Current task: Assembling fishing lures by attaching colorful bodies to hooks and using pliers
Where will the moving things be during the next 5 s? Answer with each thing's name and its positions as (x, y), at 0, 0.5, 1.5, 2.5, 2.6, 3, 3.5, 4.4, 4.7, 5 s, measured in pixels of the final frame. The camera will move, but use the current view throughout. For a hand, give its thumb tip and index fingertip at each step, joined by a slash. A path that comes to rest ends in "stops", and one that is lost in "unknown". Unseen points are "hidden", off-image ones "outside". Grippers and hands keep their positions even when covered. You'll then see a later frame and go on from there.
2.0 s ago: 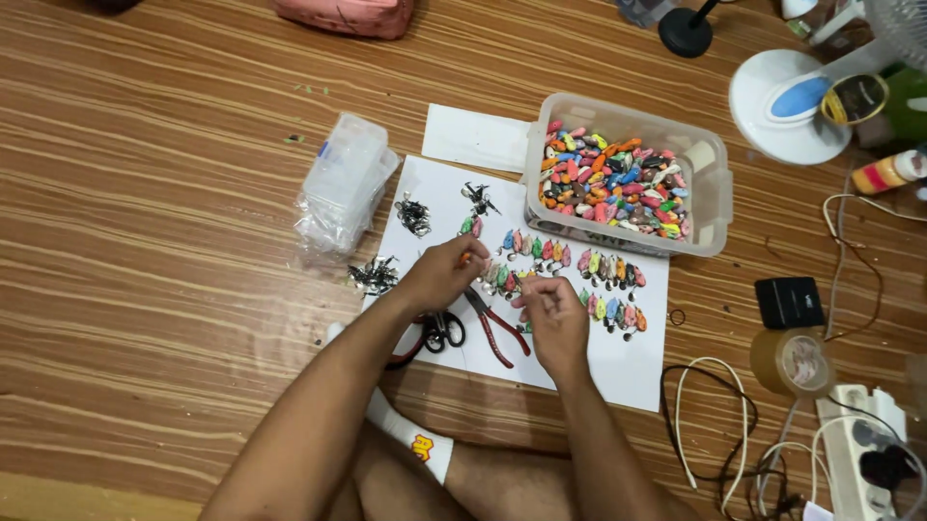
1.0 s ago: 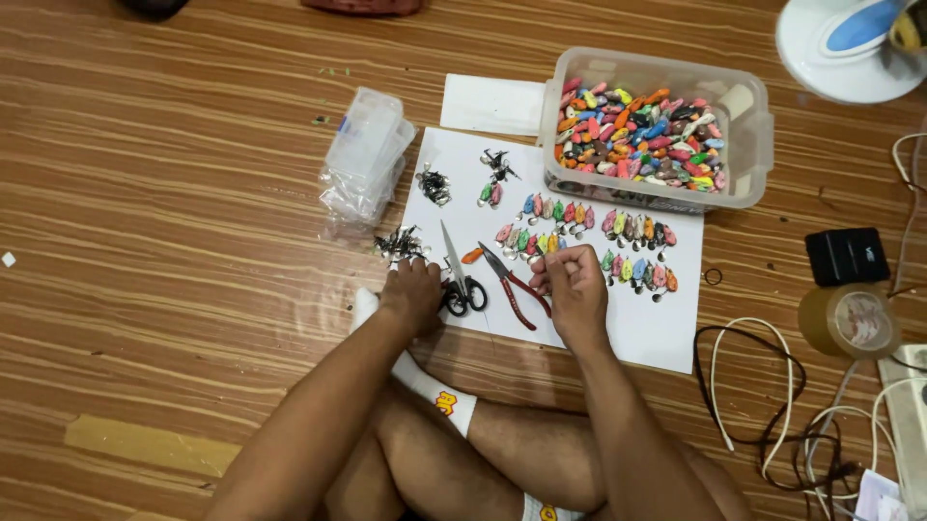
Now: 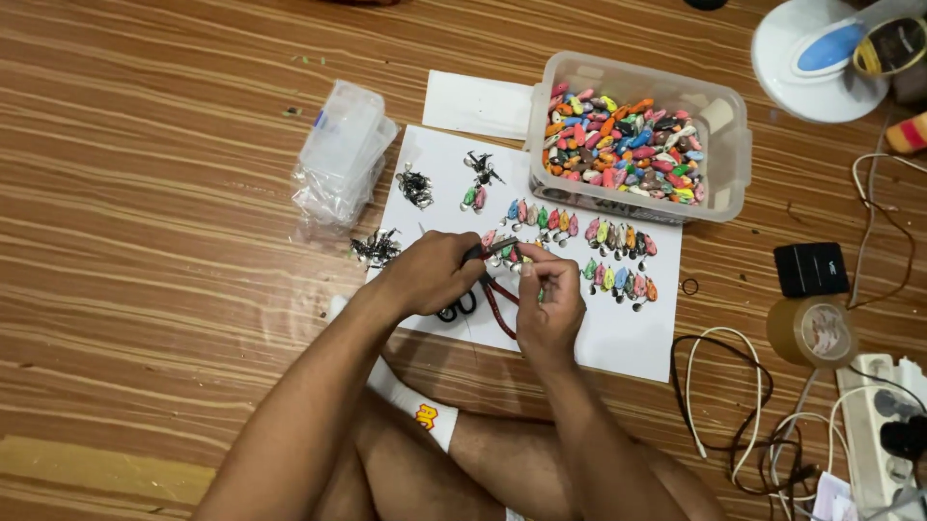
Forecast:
red-handled needle-nose pliers: (495, 297) (495, 297) (495, 297) (495, 297) (490, 286) (491, 290) (531, 331) (506, 300) stops
black and red handled pliers: (485, 252) (478, 240) (481, 248) (460, 245) (455, 242) (449, 244) (448, 242) (447, 235) (452, 240) (455, 244)
hook with wire and spinner blade: (519, 259) (511, 263) (521, 255) (493, 254) hidden hidden hidden (481, 250) (486, 252) (488, 255)
left hand: (474, 267)/(472, 271) (496, 255)/(500, 247) (490, 261)/(479, 264) (465, 255)/(449, 260) (459, 251)/(442, 259) (471, 250)/(441, 263) (477, 247)/(432, 261) (474, 237)/(440, 256) (475, 238)/(443, 260) (477, 245)/(442, 264)
right hand: (527, 265)/(528, 269) (518, 265)/(520, 275) (535, 263)/(539, 267) (514, 276)/(510, 275) (494, 306)/(502, 288) (491, 314)/(508, 285) (526, 338)/(510, 314) (497, 307)/(485, 300) (494, 330)/(494, 322) (494, 330)/(492, 322)

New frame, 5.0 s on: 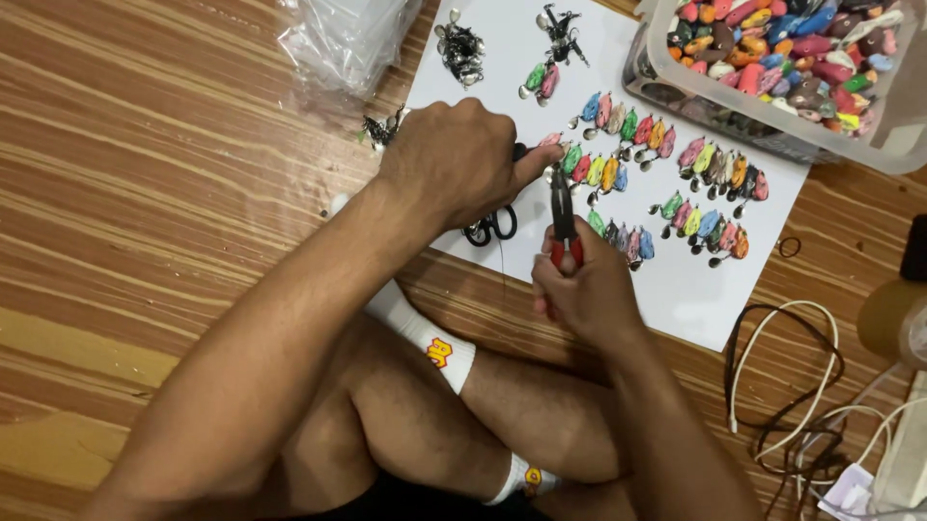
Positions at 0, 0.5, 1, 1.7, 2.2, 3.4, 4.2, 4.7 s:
red-handled needle-nose pliers: (565, 240) (565, 271) (563, 257) (570, 263) (570, 283) (583, 263) (602, 296) (727, 249)
black and red handled pliers: (520, 152) (519, 148) (517, 152) (519, 156) (528, 151) (538, 151) (534, 143) (571, 169)
hook with wire and spinner blade: (555, 166) (564, 173) (565, 177) (567, 193) (582, 188) (591, 180) (575, 172) (615, 193)
left hand: (547, 154)/(488, 167) (561, 148)/(481, 161) (568, 157)/(474, 171) (566, 169)/(496, 150) (576, 165)/(502, 144) (588, 166)/(496, 171) (583, 151)/(497, 163) (598, 182)/(546, 175)
right hand: (538, 266)/(539, 257) (563, 285)/(582, 210) (568, 265)/(589, 190) (577, 275)/(578, 200) (569, 295)/(590, 219) (574, 271)/(601, 197) (563, 306)/(552, 261) (641, 214)/(627, 223)

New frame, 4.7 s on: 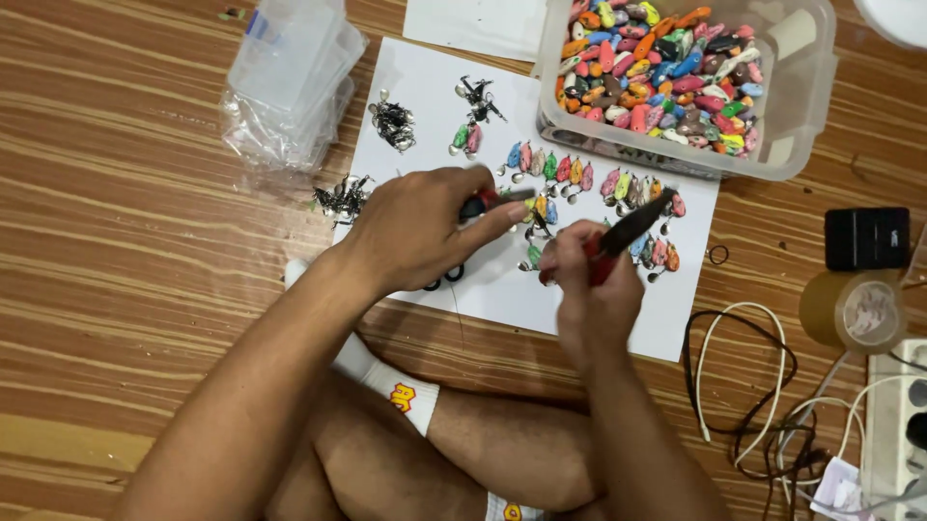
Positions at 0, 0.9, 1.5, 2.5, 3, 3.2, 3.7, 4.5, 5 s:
red-handled needle-nose pliers: (611, 246) (663, 244) (629, 266) (602, 305) (586, 318) (580, 319) (632, 293) (594, 312) (593, 298)
black and red handled pliers: (485, 203) (413, 240) stops
hook with wire and spinner blade: (539, 220) (555, 242) (533, 250) (530, 266) (519, 276) (518, 274) (533, 262) (529, 269) (525, 266)
left hand: (518, 212)/(484, 214) (512, 228)/(507, 208) (517, 273)/(544, 240) (524, 276)/(555, 255) (509, 289)/(540, 273) (508, 286)/(538, 267) (518, 279)/(524, 262) (519, 257)/(536, 236) (517, 250)/(534, 229)
right hand: (564, 234)/(559, 244) (598, 233)/(585, 249) (595, 280)/(590, 240) (586, 320)/(564, 287) (557, 325)/(555, 314) (549, 329)/(548, 326) (569, 266)/(564, 243) (537, 292)/(546, 280) (535, 286)/(543, 274)

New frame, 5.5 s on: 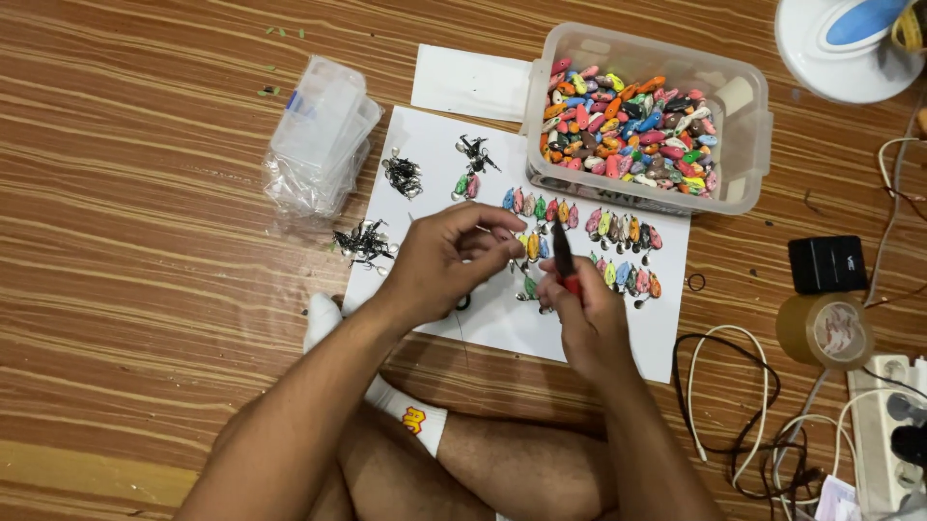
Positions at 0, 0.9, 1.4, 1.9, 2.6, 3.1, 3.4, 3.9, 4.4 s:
red-handled needle-nose pliers: (566, 271) (483, 305) (512, 312) stops
hook with wire and spinner blade: (520, 252) (437, 250) (450, 254) (474, 261) (524, 301) (546, 284) (551, 255) (564, 248) (568, 293)
left hand: (513, 253)/(517, 227) (441, 234)/(436, 209) (454, 243)/(453, 219) (478, 255)/(478, 229) (519, 310)/(520, 284) (546, 278)/(549, 248) (550, 248)/(554, 220) (558, 255)/(553, 191) (562, 300)/(581, 248)
right hand: (551, 283)/(541, 271) (470, 330)/(484, 311) (468, 316)/(478, 319) (514, 350)/(505, 346) (620, 337)/(607, 321) (697, 326)/(679, 305) (681, 301)/(663, 289) (638, 294)/(630, 288) (577, 299)/(572, 288)

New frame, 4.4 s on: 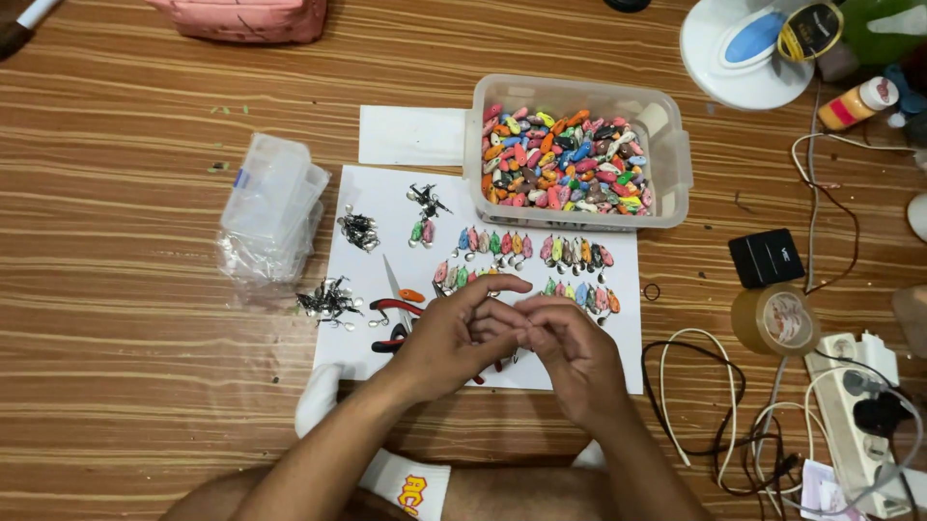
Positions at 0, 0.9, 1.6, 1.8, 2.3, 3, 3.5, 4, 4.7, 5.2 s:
orange lure body: (413, 295) (413, 295) (413, 295) (413, 295) (426, 284) (451, 263) (480, 272) (469, 271) (486, 292) (486, 293)
hook with wire and spinner blade: (521, 333) (517, 325) (516, 323) (517, 327) (545, 326) (574, 272) (499, 302) (489, 302) (499, 311) (500, 313)
left hand: (517, 342)/(527, 289) (506, 326)/(509, 332) (520, 329)/(525, 313) (515, 327)/(517, 318) (469, 295)/(473, 284) (455, 271)/(461, 256) (464, 273)/(479, 247) (446, 268)/(470, 247) (465, 289)/(491, 272) (465, 289)/(489, 274)
right hand: (531, 337)/(526, 327) (529, 333)/(524, 325) (530, 330)/(520, 316) (527, 327)/(518, 311) (554, 330)/(553, 322) (583, 281)/(583, 274) (507, 326)/(511, 307) (496, 329)/(500, 313) stops

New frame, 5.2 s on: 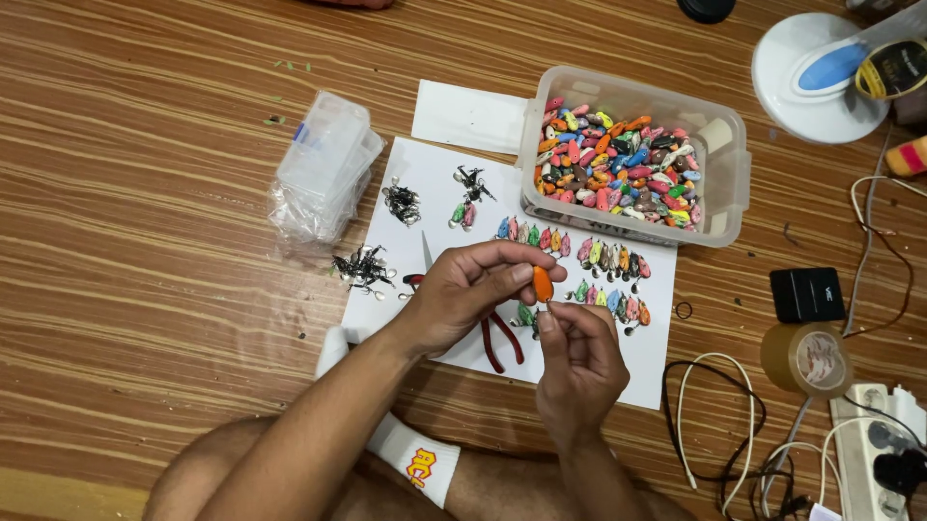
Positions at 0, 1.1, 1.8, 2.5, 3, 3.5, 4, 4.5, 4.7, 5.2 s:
orange lure body: (543, 284) (542, 285) (552, 299) (556, 320) (561, 320) (558, 325) (592, 306) (594, 313) (593, 317) (594, 323)
hook with wire and spinner blade: (547, 307) (538, 304) (565, 299) (567, 324) (575, 327) (577, 332) (558, 292) (566, 303) (567, 310) (567, 320)
left hand: (524, 276)/(548, 265) (530, 277)/(547, 269) (546, 304)/(556, 292) (552, 331)/(552, 309) (558, 328)/(561, 321) (555, 333)/(554, 324) (552, 317)/(562, 271) (553, 309)/(561, 306) (556, 313)/(563, 310) (559, 323)/(566, 316)
right hand: (545, 323)/(552, 312) (536, 318)/(546, 305) (596, 306)/(594, 296) (570, 326)/(566, 318) (586, 330)/(581, 326) (587, 333)/(588, 336) (598, 325)/(597, 301) (585, 329)/(587, 306) stops

